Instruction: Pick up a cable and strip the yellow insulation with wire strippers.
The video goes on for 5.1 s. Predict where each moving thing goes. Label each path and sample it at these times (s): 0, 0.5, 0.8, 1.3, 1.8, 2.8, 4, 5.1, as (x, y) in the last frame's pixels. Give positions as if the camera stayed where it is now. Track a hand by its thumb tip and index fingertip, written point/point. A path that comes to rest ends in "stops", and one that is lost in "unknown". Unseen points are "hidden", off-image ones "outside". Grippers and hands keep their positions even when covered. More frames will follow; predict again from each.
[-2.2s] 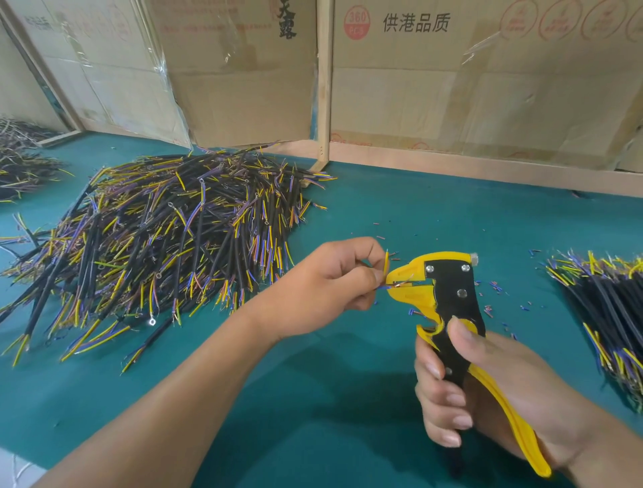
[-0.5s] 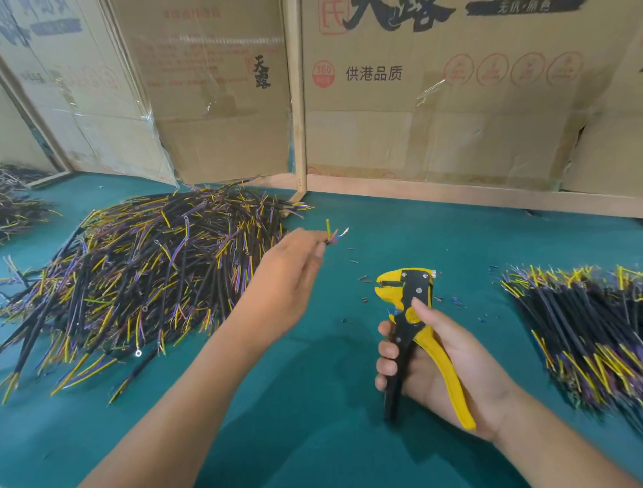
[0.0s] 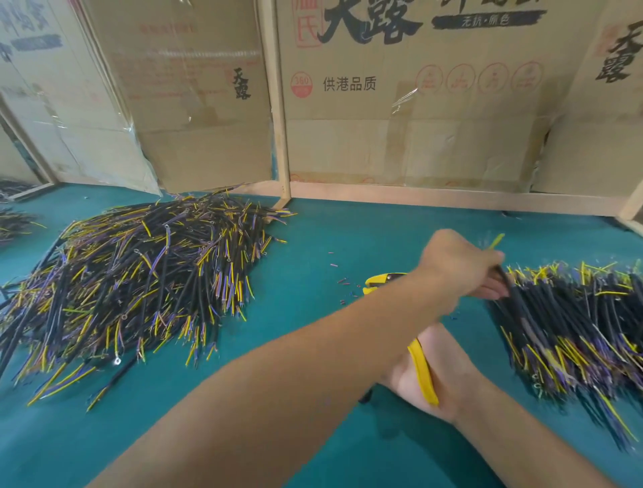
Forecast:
yellow and black wire stripper: (389, 324) (395, 326) (390, 317) (387, 319) (386, 318) (384, 320) (372, 334) (382, 326)
black cable with yellow and purple wires: hidden hidden hidden hidden (271, 300) (321, 289) (334, 299) (338, 294)

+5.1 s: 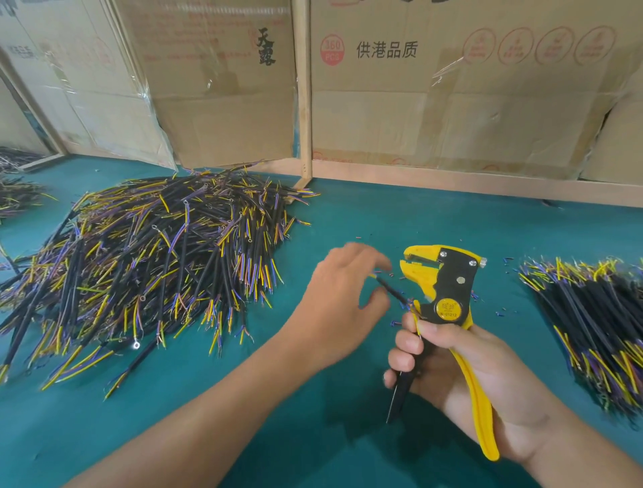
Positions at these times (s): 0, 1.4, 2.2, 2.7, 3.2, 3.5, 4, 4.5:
yellow and black wire stripper: (443, 324) (468, 308) (469, 309) (477, 306) (475, 308) (467, 309) (449, 328) (450, 334)
black cable with yellow and purple wires: (383, 284) (375, 301) (368, 304) (376, 305) (371, 300) (361, 291) (346, 281) (344, 280)
left hand: (382, 287)/(386, 270) (421, 309)/(425, 279) (433, 318)/(434, 276) (434, 307)/(420, 291) (415, 292)/(412, 302) (401, 278)/(400, 293) (381, 264)/(380, 274) (375, 270)/(382, 270)
right hand: (407, 327)/(402, 331) (434, 310)/(421, 315) (424, 309)/(425, 312) (429, 308)/(433, 310) (425, 309)/(431, 314) (422, 313)/(425, 315) (418, 346)/(408, 350) (418, 350)/(414, 357)

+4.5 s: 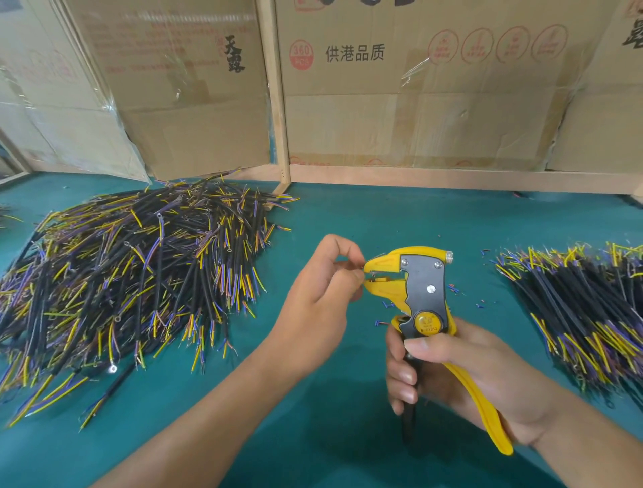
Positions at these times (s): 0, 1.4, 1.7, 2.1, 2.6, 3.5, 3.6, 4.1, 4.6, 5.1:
yellow and black wire stripper: (429, 331) (442, 325) (451, 315) (433, 318) (424, 330) (430, 332) (432, 329) (450, 310) (428, 320) (422, 331)
black cable with yellow and purple wires: (323, 285) (321, 275) (319, 273) (315, 279) (307, 279) (315, 285) (315, 285) (314, 279) (313, 273) (321, 276)
left hand: (354, 273)/(360, 272) (360, 260)/(363, 250) (349, 255)/(351, 244) (355, 269)/(342, 248) (354, 286)/(349, 248) (363, 300)/(363, 255) (360, 302)/(362, 256) (339, 278)/(352, 252) (336, 266)/(350, 243) (354, 267)/(365, 245)
right hand: (399, 350)/(397, 357) (413, 315)/(419, 361) (424, 301)/(435, 344) (413, 313)/(386, 334) (406, 344)/(379, 353) (395, 333)/(391, 367) (398, 326)/(396, 364) (418, 299)/(417, 338) (407, 318)/(377, 341) (402, 326)/(375, 353)

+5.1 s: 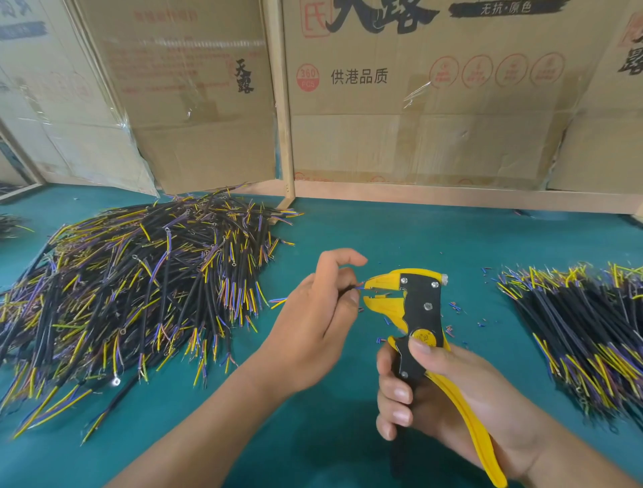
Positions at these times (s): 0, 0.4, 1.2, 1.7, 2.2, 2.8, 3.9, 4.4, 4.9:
yellow and black wire stripper: (422, 351) (422, 353) (435, 346) (441, 324) (431, 329) (400, 354) hidden hidden (400, 373)
black cable with yellow and purple wires: (323, 294) (329, 295) (337, 299) (304, 277) (301, 288) (308, 295) hidden hidden hidden
left hand: (356, 286)/(367, 264) (358, 285)/(369, 262) (364, 293)/(379, 267) (319, 271)/(337, 252) (325, 270)/(336, 274) (346, 275)/(332, 295) unknown
right hand: (403, 346)/(376, 372) (399, 351)/(375, 374) (407, 336)/(403, 376) (426, 305)/(390, 325) (410, 310)/(376, 327) (381, 354)/(365, 369) unknown

